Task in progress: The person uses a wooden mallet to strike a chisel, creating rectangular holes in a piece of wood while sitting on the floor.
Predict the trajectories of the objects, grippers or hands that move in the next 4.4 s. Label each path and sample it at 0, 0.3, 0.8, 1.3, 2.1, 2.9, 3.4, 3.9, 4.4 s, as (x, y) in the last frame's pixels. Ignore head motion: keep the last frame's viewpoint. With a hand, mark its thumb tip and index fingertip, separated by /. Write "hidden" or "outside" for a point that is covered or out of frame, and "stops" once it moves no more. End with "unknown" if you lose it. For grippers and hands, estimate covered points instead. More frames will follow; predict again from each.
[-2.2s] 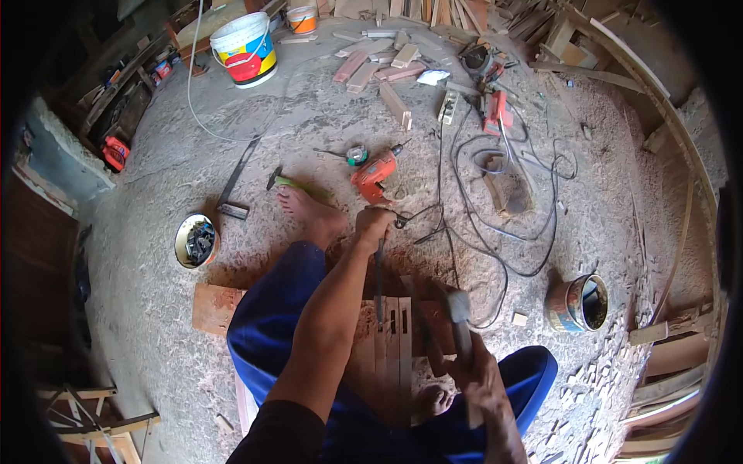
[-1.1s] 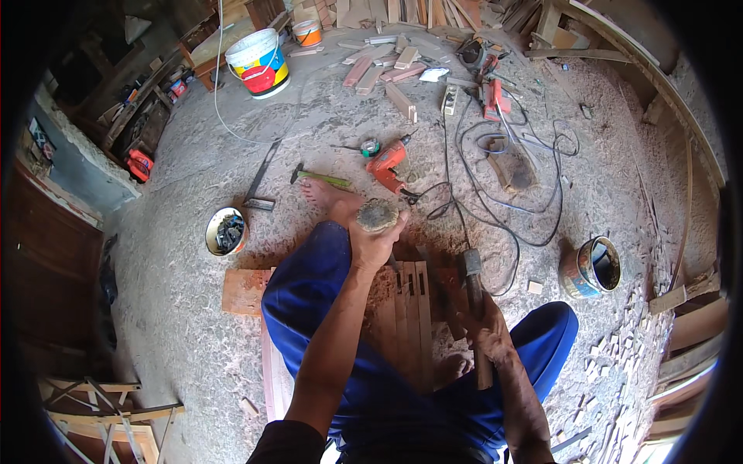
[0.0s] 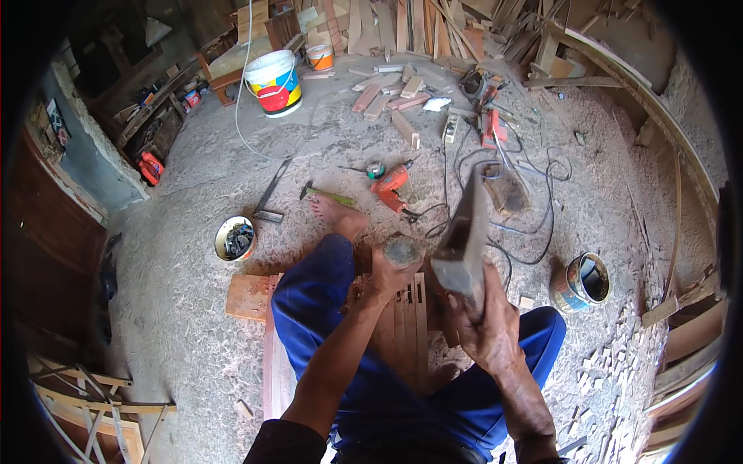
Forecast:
chisel with round wooden handle: (401, 252) (404, 264) (409, 240) (401, 243) hidden (407, 279) (408, 262) (404, 253) (400, 246)
steel hatchet with wooden handle: (467, 264) (434, 273) (467, 214) (619, 189) (432, 256) (438, 276) (435, 269) (430, 243) (468, 270)
left hand: (420, 253)/(416, 244) (426, 258)/(424, 243) (431, 241)/(424, 233) (420, 248)/(416, 242) (424, 250)/(420, 241) (412, 258)/(411, 253) (411, 261)/(417, 258) (426, 240)/(423, 227) (411, 211)/(410, 213)
right hand: (464, 312)/(485, 260) (450, 314)/(452, 267) (478, 271)/(495, 216) (520, 245)/(584, 181) (463, 296)/(457, 277) (447, 312)/(457, 277) (451, 309)/(452, 273) (454, 273)/(450, 243) (464, 296)/(466, 276)

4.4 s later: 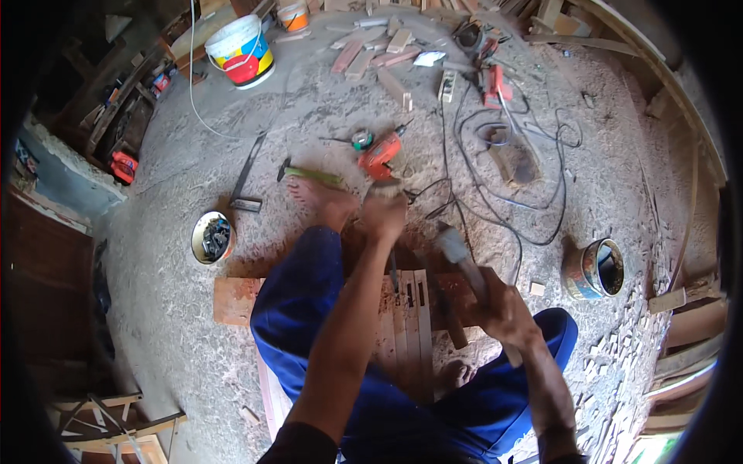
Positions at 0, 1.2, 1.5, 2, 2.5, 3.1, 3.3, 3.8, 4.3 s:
chisel with round wooden handle: (389, 238) (369, 233) (381, 247) (377, 262) (388, 272) (389, 263) (389, 255) (388, 241) (394, 231)
steel hatchet with wooden handle: (474, 276) (494, 296) (489, 299) (417, 277) (429, 288) (445, 291) (413, 228) (447, 256) (493, 296)
left hand: (399, 195)/(397, 197) (398, 226)/(387, 232) (409, 240)/(399, 239) (401, 257)/(393, 233) (410, 267)/(414, 244) (423, 258)/(418, 252) (399, 205)/(399, 202) (399, 193)/(397, 191) (437, 207)/(426, 208)
right hand: (469, 309)/(471, 283) (479, 316)/(486, 296) (470, 319)/(481, 291) (462, 320)/(447, 268) (459, 325)/(455, 286) (466, 332)/(464, 283) (452, 280)/(447, 243) (468, 290)/(462, 262) (474, 318)/(484, 294)

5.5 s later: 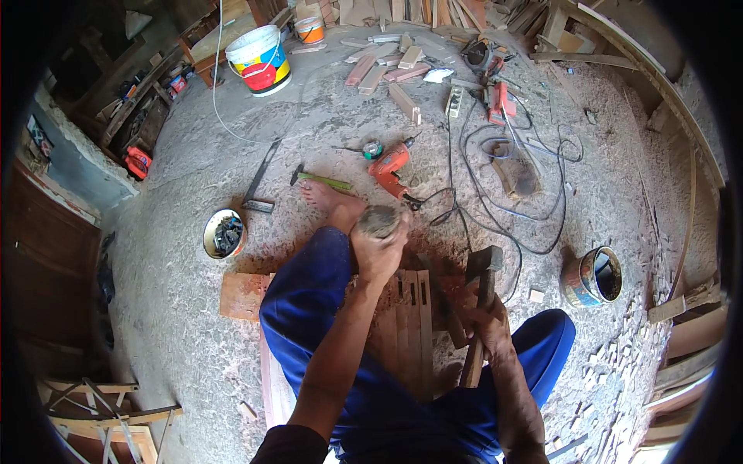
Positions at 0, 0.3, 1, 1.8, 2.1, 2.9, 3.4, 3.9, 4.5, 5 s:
chisel with round wooden handle: (378, 223) (377, 227) hidden (394, 241) (395, 248) (397, 242) (403, 334) (289, 227) (373, 266) (392, 245)
steel hatchet with wooden handle: (484, 296) (484, 296) (417, 261) (412, 157) (416, 192) (434, 130) (464, 226) (444, 361) (479, 283) (466, 276)
left hand: (405, 217)/(392, 217) (399, 222)/(385, 220) (389, 251)/(404, 237) (406, 203)/(405, 206) (412, 208)/(410, 213) (412, 204)/(409, 208) (427, 336)/(420, 334) (326, 198)/(309, 206) (398, 257)/(390, 268) (420, 245)/(413, 249)
right hand: (468, 309)/(473, 295) (468, 308)/(472, 294) (458, 295)/(448, 252) (444, 198)/(428, 169) (449, 211)/(437, 196) (451, 167)/(450, 142) (471, 258)/(472, 237) (455, 352)/(441, 346) (469, 295)/(475, 285) (459, 307)/(466, 271)

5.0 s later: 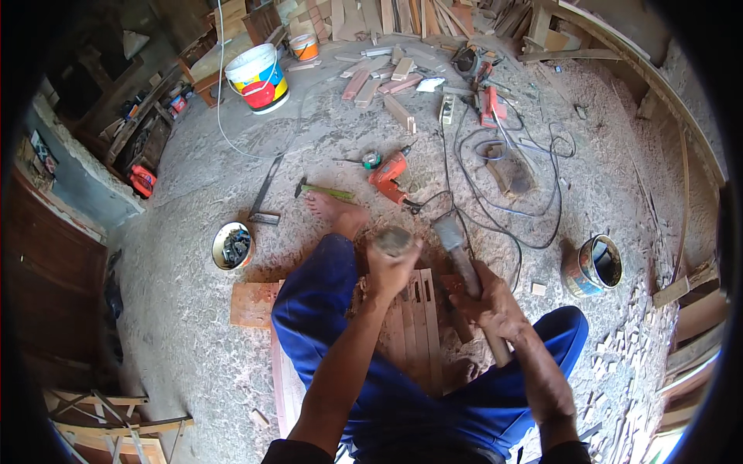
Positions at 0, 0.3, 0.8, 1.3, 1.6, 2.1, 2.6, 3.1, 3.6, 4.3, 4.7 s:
chisel with round wooden handle: (394, 244) (391, 259) (400, 272) (406, 266) (402, 266) (414, 289) (430, 321) (386, 248) (387, 286) (396, 256) (396, 237)
steel hatchet with wooden handle: (464, 267) (419, 241) (422, 262) (514, 225) (418, 232) (426, 330) (498, 304) (480, 305) (460, 318) (417, 243) (402, 152)
left hand: (420, 242)/(413, 246) (417, 253)/(409, 243) (430, 264)/(423, 255) (429, 274)/(419, 266) (426, 276)/(423, 258) (418, 360)/(432, 338) (452, 306)/(435, 305) (413, 236)/(404, 237) (404, 278)/(391, 266) (418, 238)/(411, 225) (409, 203)/(407, 202)
right hand: (459, 297)/(464, 262) (469, 293)/(450, 247) (459, 300)/(457, 263) (485, 286)/(485, 256) (413, 277)/(417, 251) (411, 356)/(422, 336) (469, 336)/(479, 318) (461, 332)/(469, 312) (454, 340)/(465, 310) (455, 262)/(445, 238) (423, 177)/(428, 160)

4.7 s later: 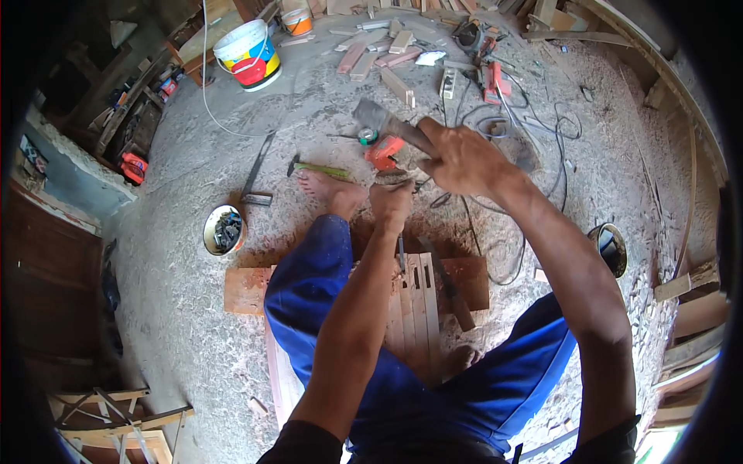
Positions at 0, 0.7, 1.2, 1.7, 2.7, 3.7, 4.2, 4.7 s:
chisel with round wooden handle: (397, 220) (399, 212) (400, 209) (405, 207) (292, 214) (379, 240) (411, 275) (418, 266)
steel hatchet with wooden handle: (404, 131) (410, 181) (430, 183) (500, 258) (443, 245) (482, 279) (477, 244) (469, 273)
left hand: (411, 184)/(409, 183) (413, 194)/(409, 189) (411, 194)/(406, 192) (407, 198)/(404, 202) (305, 187)/(295, 181) (407, 237)/(399, 239) (436, 274)/(428, 270) (434, 249)/(433, 241)
right hand: (427, 159)/(433, 140) (443, 184)/(431, 175) (448, 207)/(446, 195) (481, 268)/(486, 263) (444, 259)/(452, 246) (475, 285)/(476, 276) (473, 293)/(485, 249) (471, 298)/(482, 271)

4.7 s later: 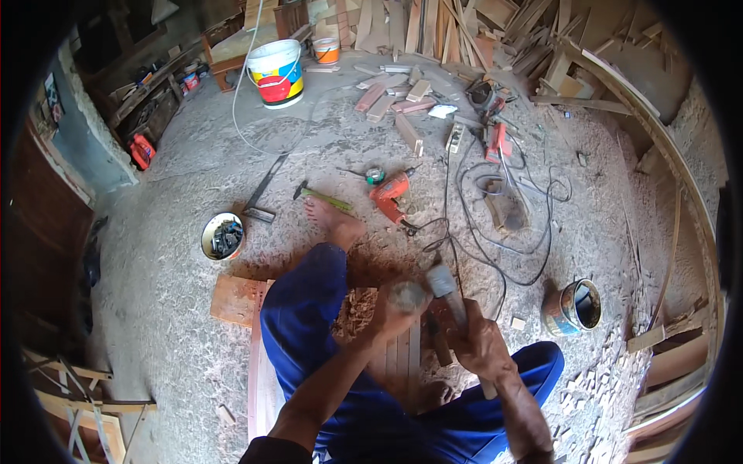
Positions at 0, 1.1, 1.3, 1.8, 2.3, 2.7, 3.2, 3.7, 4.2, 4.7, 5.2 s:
chisel with round wooden handle: (406, 298) (336, 276) (336, 281) (328, 294) (291, 299) (298, 295) (304, 298) (322, 297) (333, 306) (341, 297) (381, 286)
steel hatchet with wooden handle: (454, 307) (462, 330) (466, 331) (452, 324) (406, 340) (429, 291) (416, 287) (433, 358) (426, 381) stops
left hand: (423, 284)/(423, 277) (365, 267)/(354, 269) (365, 271)/(355, 274) (338, 272)/(332, 276) (294, 280)/(286, 284) (309, 277)/(299, 278) (317, 280)/(304, 282) (350, 281)/(335, 282) (360, 291)/(347, 293) (374, 285)/(362, 290) (410, 288)/(399, 291)
right hand: (454, 329)/(465, 306) (452, 334)/(454, 324) (450, 339)/(460, 330) (438, 336)/(444, 318) (414, 351)/(409, 341) (419, 301)/(423, 292) (419, 303)/(417, 287) (428, 367)/(427, 368) (423, 385)/(422, 386) stops

